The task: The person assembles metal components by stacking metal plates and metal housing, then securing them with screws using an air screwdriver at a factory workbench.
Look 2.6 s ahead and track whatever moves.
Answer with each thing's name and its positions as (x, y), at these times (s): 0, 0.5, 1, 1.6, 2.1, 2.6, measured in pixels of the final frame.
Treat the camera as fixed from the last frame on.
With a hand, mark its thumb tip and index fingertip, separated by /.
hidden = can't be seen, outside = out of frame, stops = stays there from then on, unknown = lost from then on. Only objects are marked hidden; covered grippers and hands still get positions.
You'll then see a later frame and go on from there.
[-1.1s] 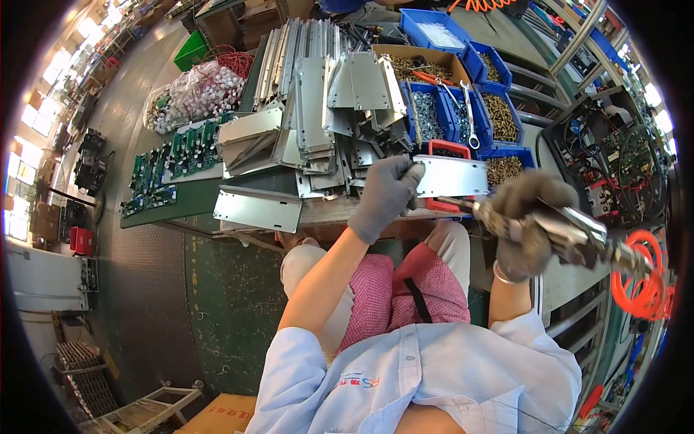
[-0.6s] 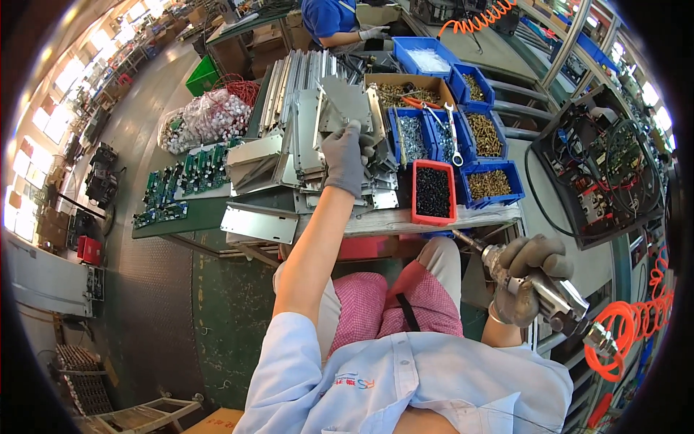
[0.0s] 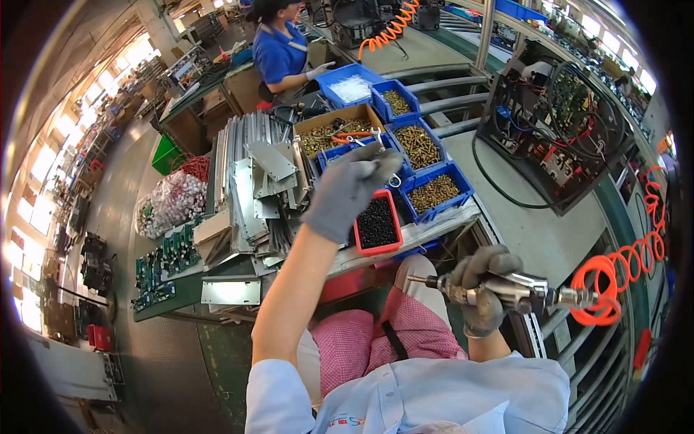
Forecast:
silver air screwdriver: (504, 290) (509, 302) (501, 294) (499, 293) (506, 291) (533, 296)
flat metal plate with holes: (231, 292) (231, 292) (234, 289) (233, 290) (331, 218) (379, 224)
left hand: (367, 179)/(380, 158) (353, 150)/(340, 136) (228, 310)/(220, 268) (215, 287)/(223, 281) (293, 240)/(305, 216) (359, 188)/(358, 180)
right hand: (480, 300)/(497, 257) (491, 305)/(501, 274) (486, 301)/(484, 271) (473, 301)/(482, 267) (488, 296)/(493, 268) (519, 293)/(527, 270)

